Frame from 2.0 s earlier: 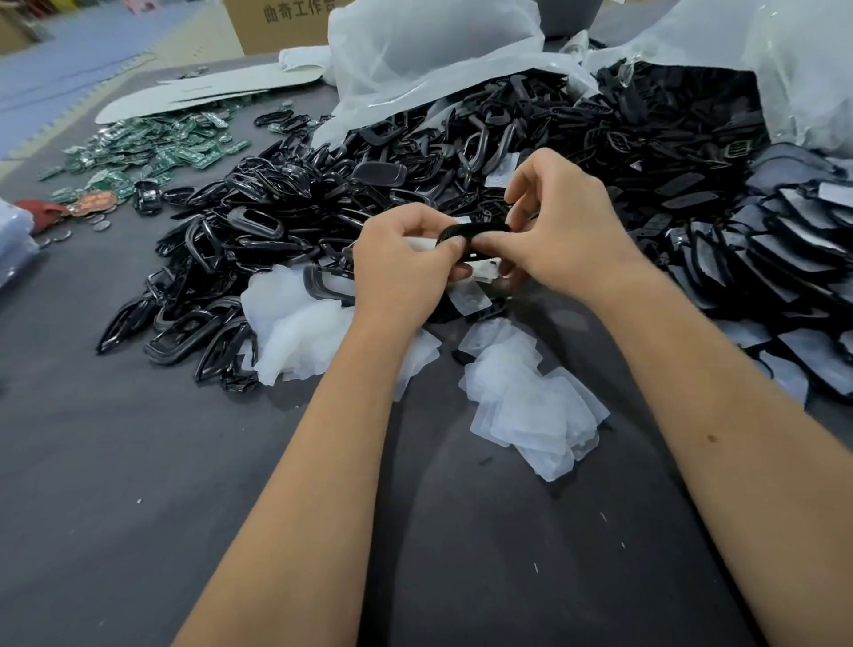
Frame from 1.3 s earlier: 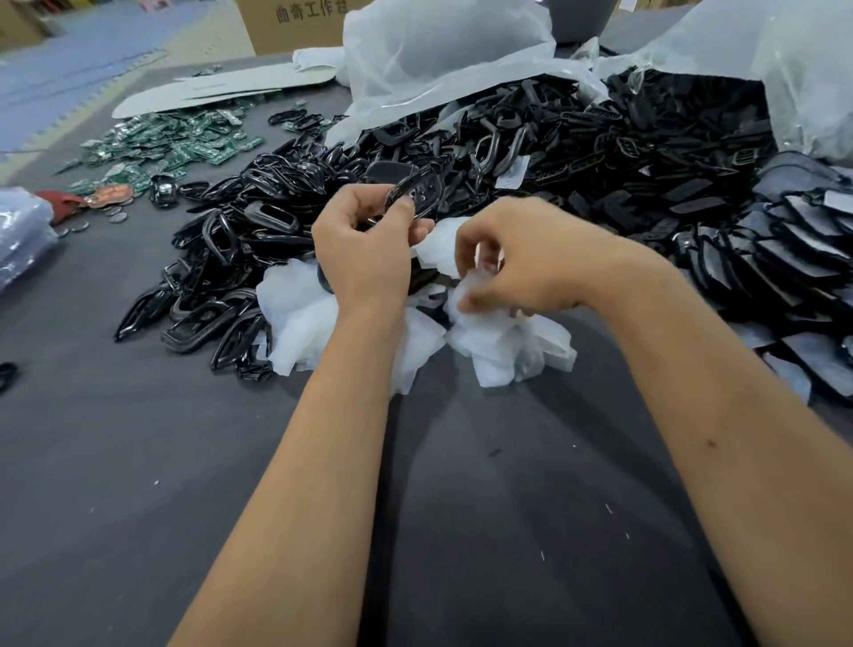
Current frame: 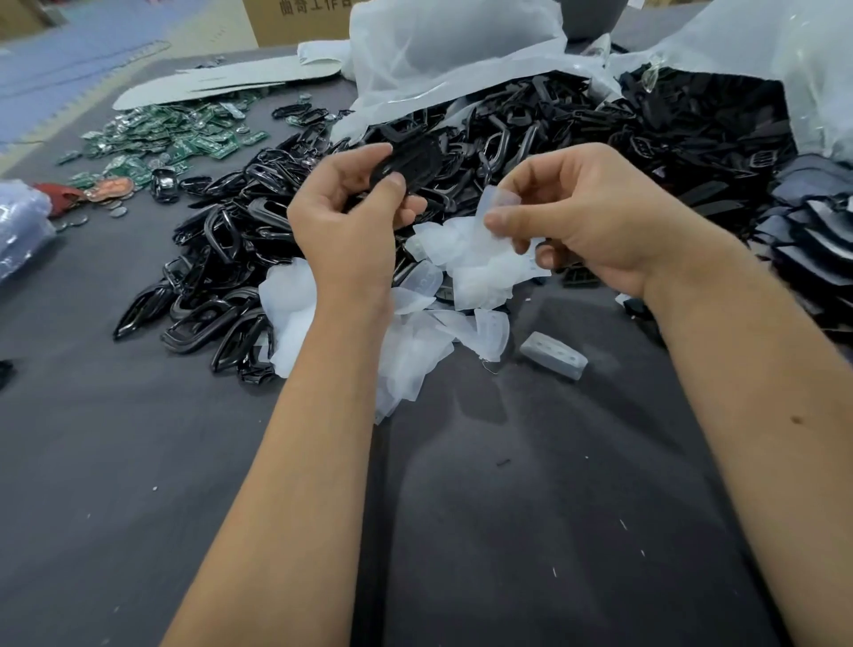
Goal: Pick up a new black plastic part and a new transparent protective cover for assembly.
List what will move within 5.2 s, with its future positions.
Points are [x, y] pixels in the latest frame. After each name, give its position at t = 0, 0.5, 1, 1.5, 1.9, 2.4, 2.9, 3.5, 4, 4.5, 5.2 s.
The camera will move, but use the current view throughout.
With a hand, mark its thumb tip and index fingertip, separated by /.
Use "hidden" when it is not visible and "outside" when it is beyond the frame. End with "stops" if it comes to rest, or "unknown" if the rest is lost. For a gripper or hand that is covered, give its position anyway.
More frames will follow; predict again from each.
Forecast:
black key fob shell: [408, 164] [441, 213] [448, 215] [441, 212] [416, 197] [419, 196] [420, 197] [416, 188] [446, 137] [460, 211] [459, 210]
translucent protective cover: [497, 205] [477, 228] [508, 207] [508, 200] [482, 199] [447, 198] [447, 198] [447, 198] [447, 198] [447, 198] hidden
translucent protective cover: hidden hidden hidden hidden hidden hidden hidden hidden hidden [499, 236] [518, 190]
left hand: [395, 189]/[392, 163] [430, 228]/[432, 203] [437, 222]/[432, 205] [434, 224]/[429, 204] [410, 207]/[400, 192] [412, 210]/[401, 194] [413, 212]/[403, 195] [411, 205]/[399, 188] [433, 174]/[423, 152] [455, 224]/[442, 214] [451, 225]/[449, 205]
right hand: [483, 227]/[503, 218] [474, 212]/[486, 231] [508, 189]/[498, 193] [496, 207]/[511, 215] [508, 201]/[516, 192] [522, 357]/[536, 332] [488, 341]/[464, 304] [488, 257]/[460, 237] [478, 275]/[466, 264] [500, 239]/[507, 229] [524, 193]/[565, 192]

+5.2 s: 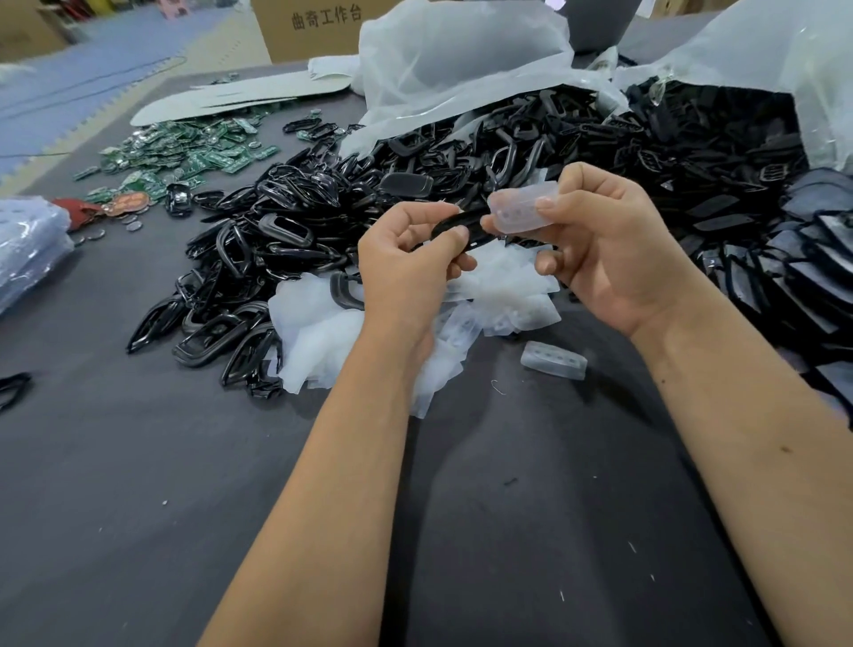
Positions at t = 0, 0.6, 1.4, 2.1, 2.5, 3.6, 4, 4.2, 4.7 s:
black key fob shell: [465, 227] [476, 233] [472, 239] [472, 236] [476, 240] [486, 239] [486, 239] [489, 235] [501, 234]
translucent protective cover: [524, 208] [548, 194] [481, 235] [484, 228] [482, 237] [486, 238] [486, 238] [489, 235] [501, 234]
left hand: [457, 241]/[455, 222] [468, 246]/[470, 221] [435, 207]/[478, 214] [434, 209]/[477, 216] [442, 210]/[480, 218] [474, 248]/[480, 220] [476, 248]/[480, 222] [477, 246]/[482, 217] [483, 235]/[490, 217]
right hand: [530, 211]/[570, 210] [529, 194]/[536, 193] [499, 228]/[502, 230] [504, 229]/[510, 218] [501, 224]/[500, 224] [502, 223]/[520, 236] [500, 224]/[522, 238] [503, 222]/[527, 226] [499, 229]/[517, 226]

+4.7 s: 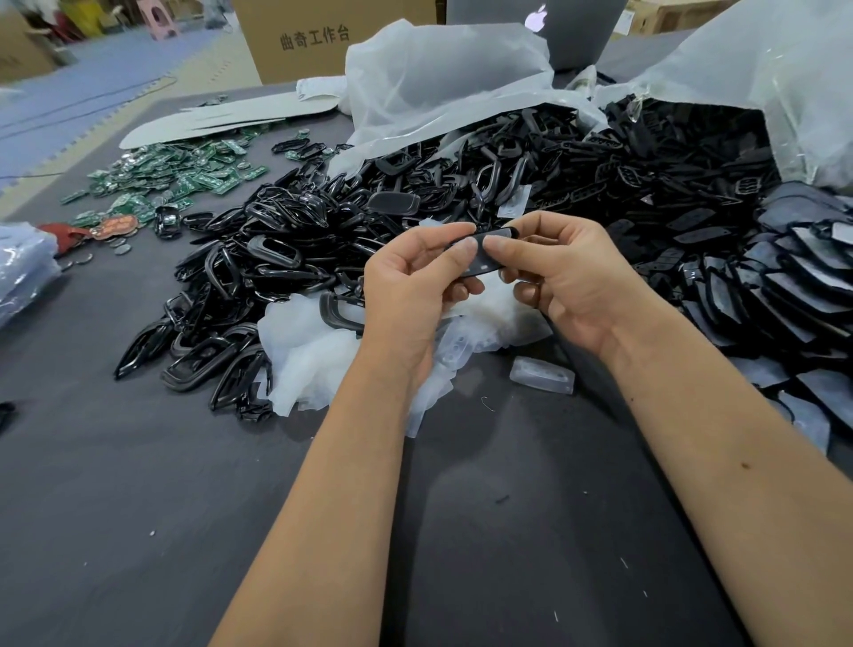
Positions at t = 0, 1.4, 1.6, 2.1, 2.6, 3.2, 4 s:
black key fob shell: [486, 252] [469, 253] [466, 247] [451, 244] [452, 245] [455, 247] [464, 261]
translucent protective cover: [486, 252] [470, 253] [468, 247] [451, 242] [452, 245] [455, 247] [465, 262]
left hand: [469, 254]/[475, 236] [463, 260]/[462, 242] [451, 252]/[447, 232] [430, 235]/[421, 237] [429, 237]/[426, 245] [432, 240]/[431, 250] [449, 261]/[446, 254]
right hand: [484, 247]/[501, 244] [489, 233]/[480, 241] [496, 229]/[484, 238] [474, 245]/[468, 240] [472, 245]/[468, 242] [470, 249]/[475, 245] [493, 252]/[481, 250]

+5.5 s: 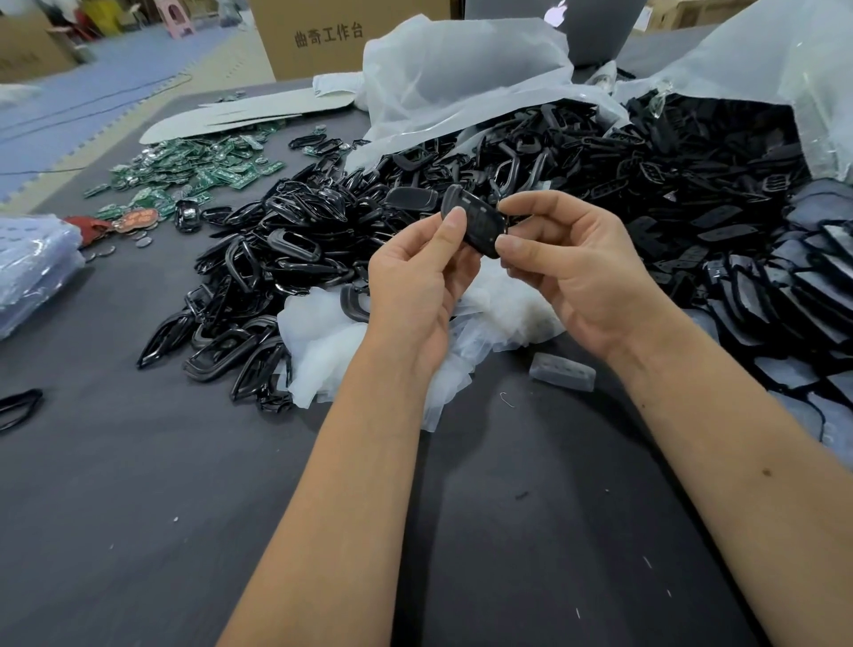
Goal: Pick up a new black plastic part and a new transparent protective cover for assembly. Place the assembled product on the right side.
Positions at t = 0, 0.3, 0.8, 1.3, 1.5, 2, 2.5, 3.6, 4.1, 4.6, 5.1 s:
black key fob shell: [476, 221] [484, 237] [490, 250] [492, 248] [501, 243] outside [754, 211] hidden hidden hidden hidden
black plastic fob frame: hidden hidden hidden hidden hidden hidden hidden hidden [400, 223] [427, 236] [428, 273]
black plastic button insert: hidden hidden hidden hidden hidden hidden hidden [565, 231] [510, 255] [531, 256] [498, 258]
left hand: [462, 221]/[473, 224] [471, 231]/[483, 237] [481, 241]/[488, 242] [480, 239]/[491, 241] [490, 235]/[497, 239] [842, 219]/outside [739, 219]/[712, 247] [446, 209]/[426, 207] [404, 223]/[399, 216] [407, 214]/[421, 230] [426, 245]/[419, 210]
right hand: [499, 246]/[501, 213] [512, 238]/[501, 221] [509, 257]/[506, 221] [514, 257]/[503, 211] [521, 260]/[519, 208] outside [818, 192]/[749, 184] [543, 219]/[537, 211] [517, 232]/[532, 248] [533, 232]/[562, 248] [500, 269]/[501, 257]

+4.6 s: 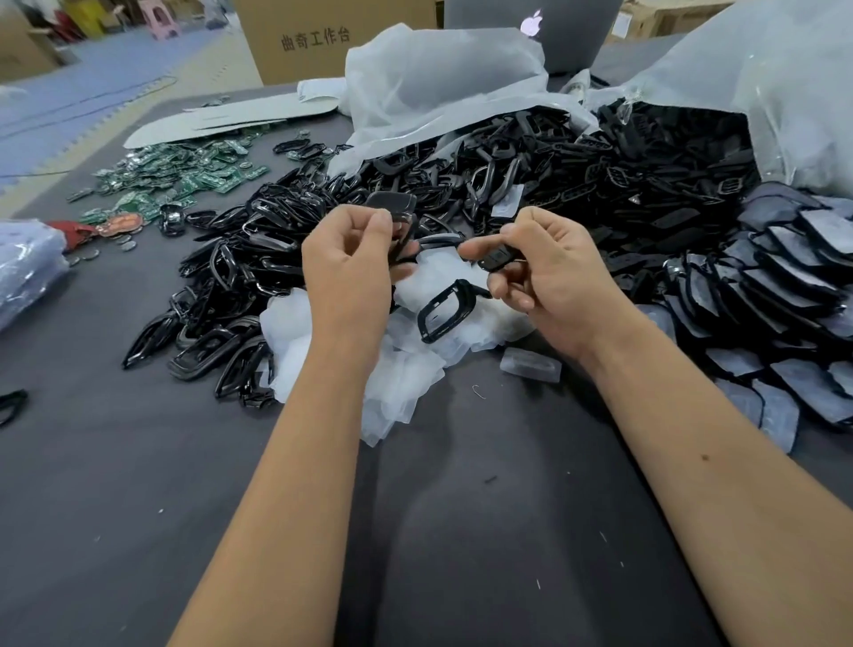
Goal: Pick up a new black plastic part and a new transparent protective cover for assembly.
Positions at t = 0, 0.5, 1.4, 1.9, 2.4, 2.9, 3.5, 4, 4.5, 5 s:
black plastic fob frame: [401, 237] [404, 273] [437, 254] [448, 246] [447, 253] [456, 256] [466, 251] [475, 250] [472, 252] [443, 250]
black plastic button insert: [500, 256] [469, 258] [461, 229] [461, 215] [517, 191] [462, 247] [469, 245] [477, 249] [473, 251] [443, 248]
left hand: [381, 217]/[395, 232] [401, 246]/[394, 213] [417, 229]/[420, 218] [423, 260]/[449, 236] [412, 237]/[416, 240] [433, 256]/[444, 249] [452, 261]/[445, 249] [464, 257]/[462, 259] [460, 245]/[468, 258] [444, 256]/[443, 255]
right hand: [502, 234]/[527, 248] [472, 269]/[472, 257] [467, 242]/[472, 243] [470, 234]/[478, 240] [515, 211]/[523, 208] [476, 255]/[483, 254] [476, 249]/[502, 240] [488, 247]/[496, 250] [486, 252]/[492, 244] [484, 296]/[497, 278]

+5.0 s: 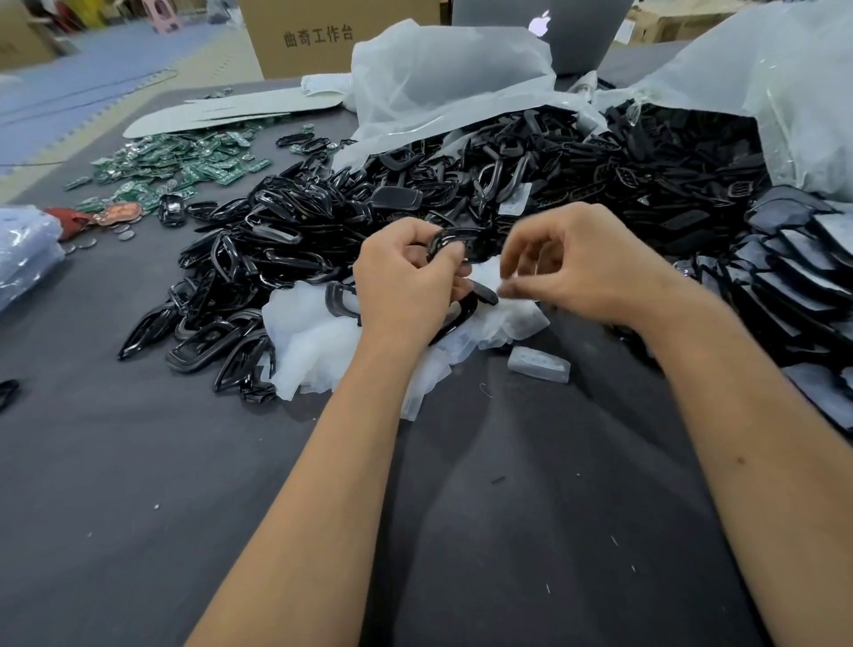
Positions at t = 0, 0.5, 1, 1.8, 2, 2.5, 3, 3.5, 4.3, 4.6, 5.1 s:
black plastic fob frame: [452, 245] [443, 234] [445, 237] [474, 241] [472, 241] [470, 243] [478, 241] [482, 241] [462, 255] [456, 243] [452, 216]
translucent protective cover: hidden [529, 311] [495, 219] [477, 238] [476, 239] [473, 242] [478, 241] [482, 241] [465, 255] hidden hidden
left hand: [452, 252]/[452, 251] [434, 248]/[431, 237] [440, 247]/[449, 223] [442, 241]/[475, 218] [441, 241]/[474, 220] [467, 253]/[475, 227] [469, 252]/[480, 225] [470, 251]/[483, 226] [449, 266]/[461, 248] [435, 225]/[450, 247] [436, 219]/[449, 218]
right hand: [493, 294]/[507, 275] [538, 306]/[521, 310] [500, 225]/[496, 218] [498, 221]/[505, 230] [494, 223]/[503, 232] [488, 227]/[499, 234] [491, 230]/[500, 229] [491, 233]/[497, 234] [490, 251]/[484, 239] [468, 254]/[468, 244] [481, 242]/[464, 224]

